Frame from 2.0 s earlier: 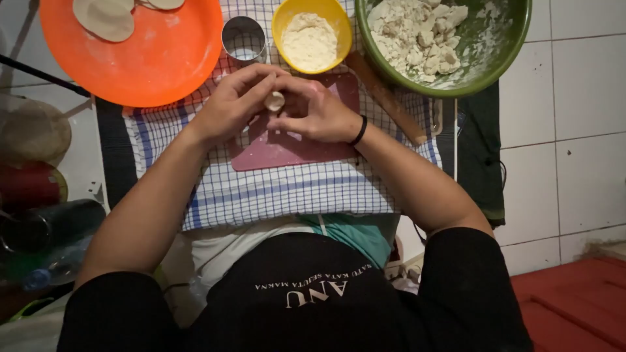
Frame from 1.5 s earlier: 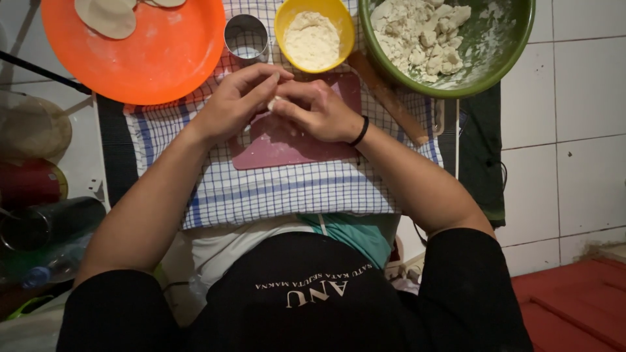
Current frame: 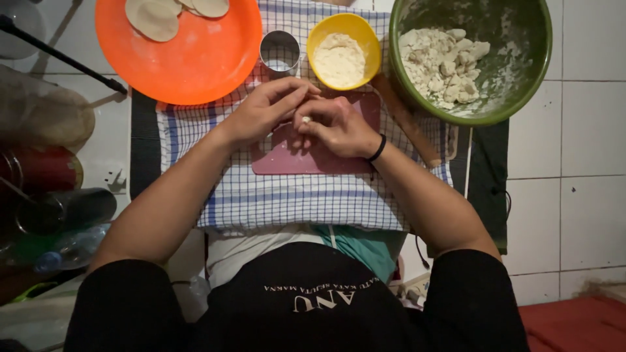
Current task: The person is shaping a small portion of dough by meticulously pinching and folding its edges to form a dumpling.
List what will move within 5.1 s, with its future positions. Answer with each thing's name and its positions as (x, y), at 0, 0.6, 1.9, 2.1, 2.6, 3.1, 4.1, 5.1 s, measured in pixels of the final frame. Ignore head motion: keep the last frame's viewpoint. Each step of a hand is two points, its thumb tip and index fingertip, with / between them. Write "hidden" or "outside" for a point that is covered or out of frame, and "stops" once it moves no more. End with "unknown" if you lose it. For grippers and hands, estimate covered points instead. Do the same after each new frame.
right hand: (297, 128)/(290, 129) (299, 116)/(288, 114) (291, 142)/(289, 119) (290, 130)/(284, 116) (290, 144)/(288, 123) (295, 131)/(289, 129) (298, 138)/(295, 125) (296, 129)/(286, 102)

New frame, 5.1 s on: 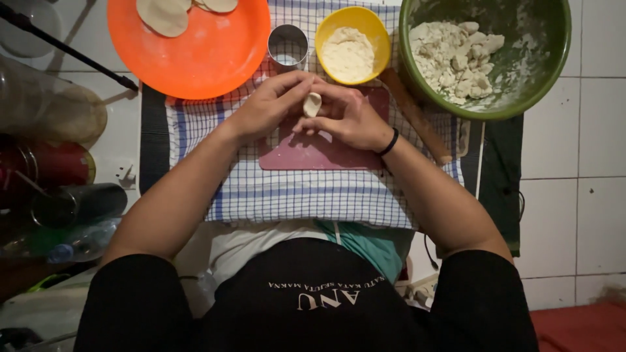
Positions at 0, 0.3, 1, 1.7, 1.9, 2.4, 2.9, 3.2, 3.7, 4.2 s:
small piece of white dough: (312, 105) (312, 106) (311, 108) (308, 98) (318, 90) (317, 85) (314, 97) (319, 98) (322, 94) (321, 106)
left hand: (305, 79)/(324, 81) (310, 79)/(330, 84) (304, 79)/(325, 85) (323, 106)/(329, 72) (328, 103)/(331, 70) (314, 87)/(321, 78) (305, 75)/(315, 117) (322, 103)/(317, 116) (325, 92)/(318, 120) (321, 93)/(316, 122)
right hand: (308, 123)/(298, 95) (309, 109)/(299, 107) (309, 121)/(299, 105) (317, 111)/(298, 89) (317, 98)/(311, 68) (313, 94)/(322, 82) (316, 100)/(321, 115) (325, 97)/(320, 111) (325, 94)/(327, 118) (325, 86)/(328, 118)

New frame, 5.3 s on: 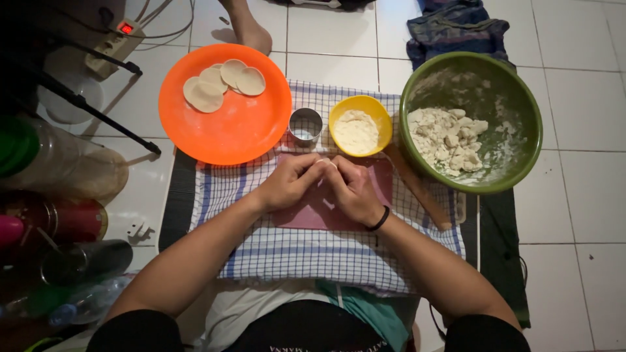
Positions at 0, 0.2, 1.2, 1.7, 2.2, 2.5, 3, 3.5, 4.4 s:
small piece of white dough: (328, 163) (329, 164) (321, 177) (319, 173) (322, 167) (323, 171) (319, 164) (322, 168) (315, 164)
left hand: (326, 162)/(319, 185) (323, 160)/(316, 183) (325, 165)/(316, 187) (322, 159)/(314, 184) (320, 157)/(313, 183) (320, 157)/(319, 180) (310, 145)/(316, 162) (322, 162)/(319, 168) (314, 150)/(316, 149)
right hand: (327, 165)/(328, 185) (327, 165)/(331, 187) (317, 177)/(328, 190) (319, 171)/(324, 187) (317, 174)/(327, 190) (319, 176)/(330, 195) (318, 175)/(330, 194) (310, 179)/(324, 190) (310, 181)/(317, 183)

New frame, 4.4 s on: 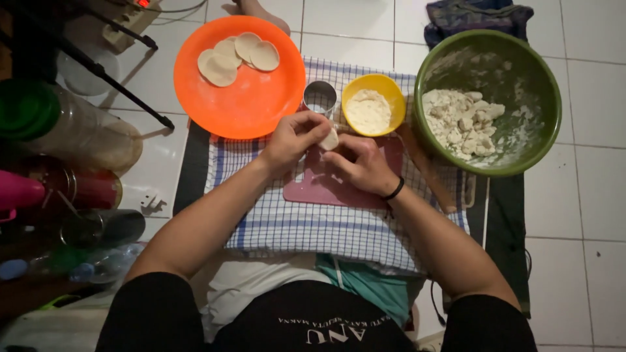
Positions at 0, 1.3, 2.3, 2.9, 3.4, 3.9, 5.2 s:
small piece of white dough: (330, 139) (338, 142) (337, 136) (338, 151) (336, 137) (336, 141) (339, 135)
left hand: (330, 125)/(332, 125) (335, 135)/(331, 143) (344, 141)/(328, 161) (335, 137)/(327, 158) (335, 132)/(331, 145) (333, 137)/(329, 148) (334, 131)/(331, 147)
right hand: (324, 156)/(331, 158) (329, 149)/(343, 169) (345, 135)/(344, 155) (339, 144)/(350, 168) (334, 151)/(348, 170) (333, 149)/(344, 167) (337, 144)/(347, 164)

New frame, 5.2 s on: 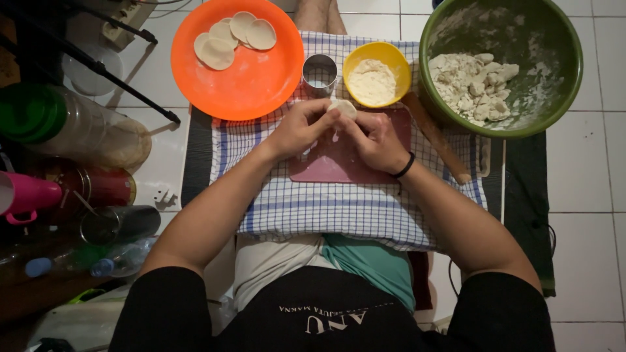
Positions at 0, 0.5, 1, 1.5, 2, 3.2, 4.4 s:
small piece of white dough: (342, 110) (342, 120) (341, 112) (341, 119) (340, 125) stops
left hand: (338, 107)/(335, 124) (339, 116)/(332, 132) (337, 109)/(338, 114) (335, 110)/(339, 114) (338, 115)/(342, 120) (340, 118)/(346, 112) (338, 116)/(348, 120)
right hand: (340, 121)/(352, 142) (343, 129)/(354, 151) (336, 122)/(350, 141) (338, 127)/(355, 151) (341, 131)/(355, 156) (334, 135)/(350, 152) (337, 126)/(352, 150)

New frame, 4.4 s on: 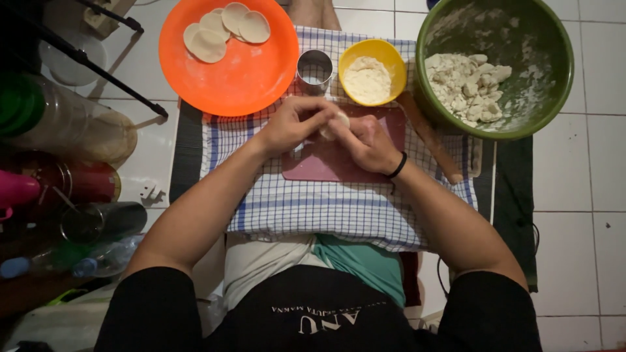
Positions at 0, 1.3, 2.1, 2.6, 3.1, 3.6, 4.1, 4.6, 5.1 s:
left hand: (332, 115)/(342, 120) (334, 117)/(341, 116) (335, 118)/(341, 116) (332, 115)/(339, 103) (331, 114)/(335, 119) (335, 121)/(340, 119) (331, 116)/(335, 112) (329, 112)/(335, 106) (336, 124)/(343, 113)
right hand: (330, 125)/(345, 149) (325, 139)/(342, 155) (331, 131)/(350, 151) (333, 124)/(353, 149) (332, 124)/(350, 149) (327, 135)/(347, 156) (325, 137)/(343, 153) (333, 121)/(347, 146) (329, 131)/(347, 154)

